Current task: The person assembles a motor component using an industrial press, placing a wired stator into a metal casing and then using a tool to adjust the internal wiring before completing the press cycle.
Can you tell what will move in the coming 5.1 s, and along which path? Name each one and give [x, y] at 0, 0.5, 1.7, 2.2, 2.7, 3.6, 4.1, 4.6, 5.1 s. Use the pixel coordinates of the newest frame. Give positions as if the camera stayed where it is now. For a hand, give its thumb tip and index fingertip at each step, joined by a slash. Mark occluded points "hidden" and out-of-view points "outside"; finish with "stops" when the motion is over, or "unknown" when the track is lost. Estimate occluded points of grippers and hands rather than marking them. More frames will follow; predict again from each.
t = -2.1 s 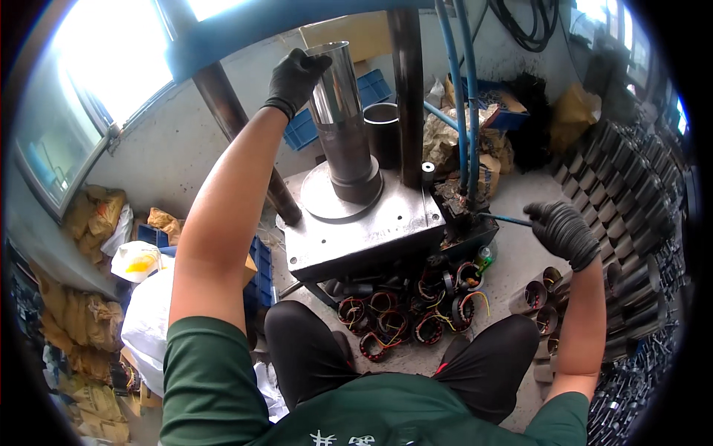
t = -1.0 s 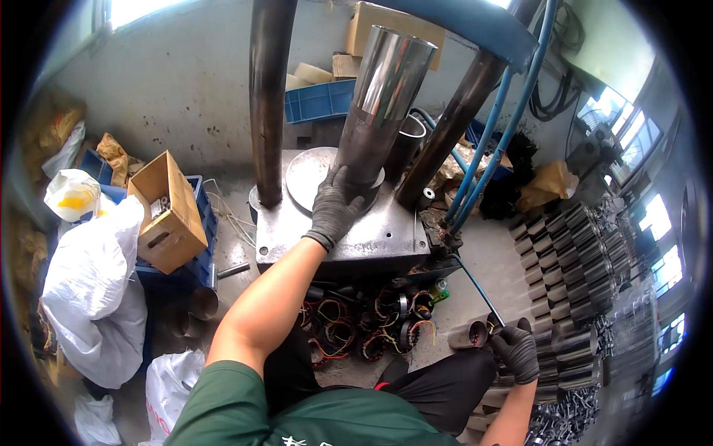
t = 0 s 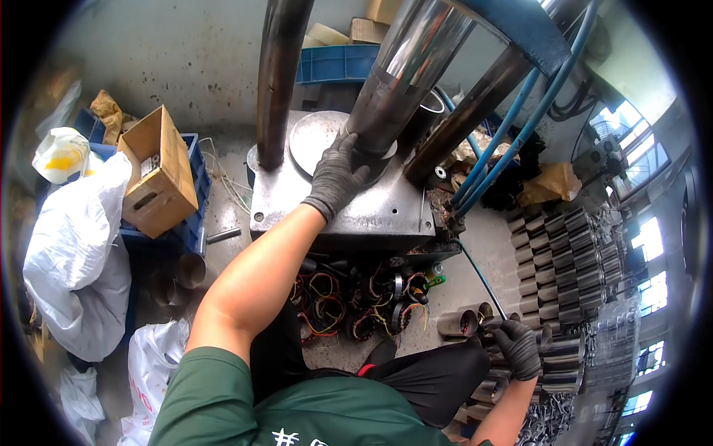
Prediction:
blue press lever with ball knob: [485, 283] [489, 281] [489, 281] [514, 242] [487, 284] stops
right hand: [497, 332]/[496, 327] [506, 336]/[497, 328] [506, 331]/[499, 324] [569, 213]/[583, 197] [501, 333]/[497, 327] [498, 335]/[495, 330] [494, 341]/[492, 338] stops

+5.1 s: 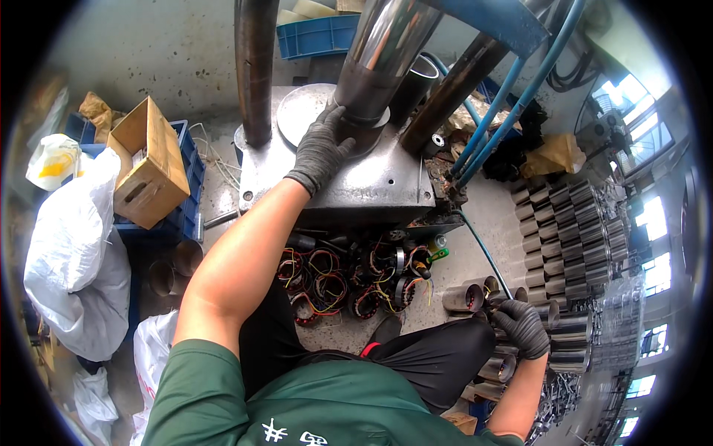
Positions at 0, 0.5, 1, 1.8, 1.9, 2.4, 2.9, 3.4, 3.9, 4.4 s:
blue press lever with ball knob: [488, 256] [492, 246] [492, 252] [492, 251] [494, 248] [495, 251] [521, 213] [514, 195] [522, 198] [520, 198]
left hand: [350, 140]/[342, 106] [348, 141]/[340, 107] [348, 141]/[340, 108] [348, 142]/[341, 107] [349, 141]/[341, 107] [348, 141]/[340, 107] [316, 138]/[306, 118] [301, 191]/[289, 164] [343, 236]/[353, 201] [372, 240]/[392, 216]
right hand: [494, 317]/[497, 315] [516, 297]/[512, 285] [510, 308]/[501, 300] [512, 303]/[504, 295] [517, 296]/[511, 289] [514, 304]/[505, 295] [587, 184]/[586, 175] [576, 148]/[579, 129] [574, 144]/[573, 138] [564, 150]/[569, 146]

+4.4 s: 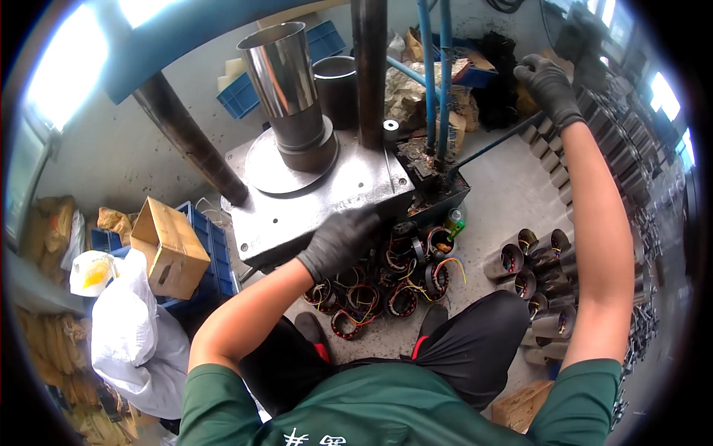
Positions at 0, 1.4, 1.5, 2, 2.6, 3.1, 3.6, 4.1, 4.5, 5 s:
shiny steel cylindrical casing: [280, 71] [280, 71] [280, 71] [277, 72] [326, 110] [361, 219] [357, 220] [373, 239] [413, 281] [523, 285]
dark metal pressing sleeve: [299, 129] [299, 129] [299, 129] [299, 129] [300, 128] [335, 168] [316, 159] [332, 171] [339, 190] [335, 195]
blue press lever with ball knob: [498, 140] [507, 168] [505, 190] hidden hidden [497, 193] stops
left hand: [366, 245]/[375, 216] [383, 281]/[396, 267] [384, 271]/[393, 257] [355, 171]/[360, 168] [300, 152]/[313, 141] [322, 158]/[315, 148] [330, 137]/[315, 138] [343, 139]/[318, 141] [322, 132]/[299, 120] [323, 137]/[307, 144]
right hand: [517, 67]/[524, 59] [535, 128]/[539, 119] [539, 178]/[542, 162] [266, 63]/[272, 50] [303, 165]/[300, 153] [366, 238]/[359, 233] [380, 240]/[370, 241] [402, 260]/[388, 260] [423, 296]/[418, 294] [530, 279]/[532, 277]

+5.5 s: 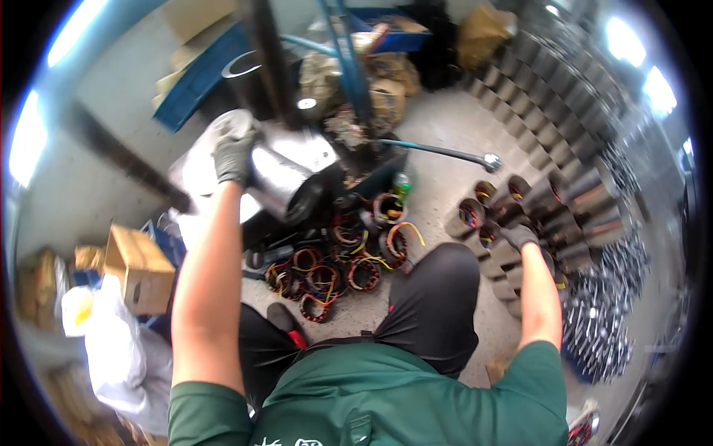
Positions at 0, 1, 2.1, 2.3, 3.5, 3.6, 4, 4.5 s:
dark metal pressing sleeve: [278, 181] [276, 169] [224, 107] [195, 134] [251, 123] [252, 116] [212, 121] [212, 121]
ring stator with coloured wires: hidden hidden hidden hidden [355, 274] [343, 277] [308, 202] [313, 213]
left hand: [257, 126]/[242, 128] [268, 159]/[276, 166] [202, 150]/[212, 149] [184, 166]/[197, 163] [264, 180]/[265, 178] [267, 185]/[267, 185] [262, 198]/[269, 192] [293, 211]/[301, 197]
right hand: [503, 231]/[513, 229] [292, 157]/[291, 155] [220, 77]/[206, 83] [217, 125]/[196, 128] [337, 266]/[323, 262] [329, 257]/[312, 250] [319, 169]/[305, 176] [340, 174]/[309, 182]

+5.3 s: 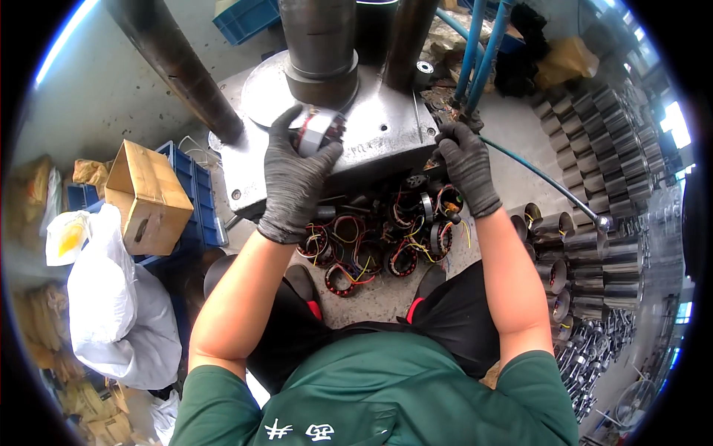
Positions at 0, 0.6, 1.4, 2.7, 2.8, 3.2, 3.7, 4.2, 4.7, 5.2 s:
ring stator with coloured wires: [317, 132] [306, 140] [318, 146] [339, 132] [337, 132] [337, 131] [334, 132] [325, 128] [314, 132] [322, 138]
orange-handled hand tool: hidden hidden hidden [368, 175] [364, 176] [374, 167] [370, 169] [356, 175] [343, 159] [355, 162]
left hand: [342, 143]/[305, 111] [297, 139]/[289, 112] [321, 167]/[311, 108] [347, 159]/[314, 99] [346, 158]/[312, 100] [345, 158]/[314, 104] [340, 158]/[310, 105] [331, 159]/[297, 126] [330, 166]/[298, 127] [334, 170]/[295, 131]
right hand: [442, 138]/[439, 130] [452, 190]/[458, 189] [458, 205]/[461, 199] [371, 190]/[363, 163] [366, 190]/[359, 165] [372, 182]/[360, 156] [363, 184]/[352, 156] [353, 189]/[348, 163] [342, 170]/[339, 150] [349, 170]/[345, 151]

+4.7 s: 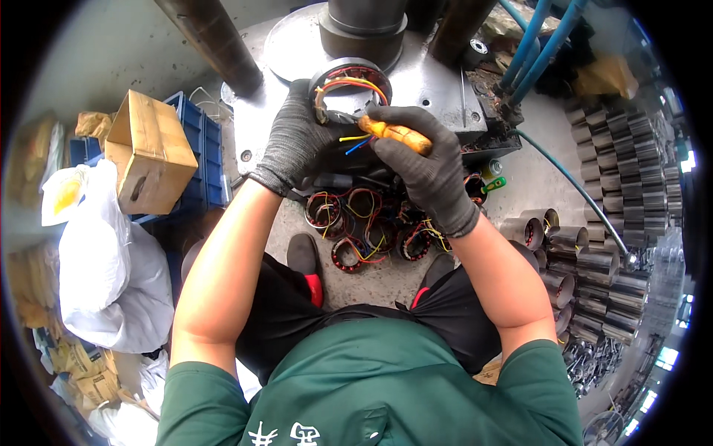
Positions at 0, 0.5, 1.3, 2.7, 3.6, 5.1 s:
ring stator with coloured wires: [350, 95] [358, 103] [350, 95] [381, 91] [381, 93] [384, 99]
orange-handled hand tool: [385, 132] [399, 138] [390, 133] [422, 143] [403, 123] [419, 117]
left hand: [362, 136]/[331, 86] [366, 141]/[327, 90] [364, 136]/[326, 88] [382, 126]/[355, 71] [383, 131]/[343, 93] [384, 131]/[348, 97]
right hand: [383, 145]/[381, 120] [392, 146]/[389, 123] [387, 145]/[388, 118] [417, 150]/[414, 123] [446, 89]/[409, 97] [472, 79]/[433, 89]

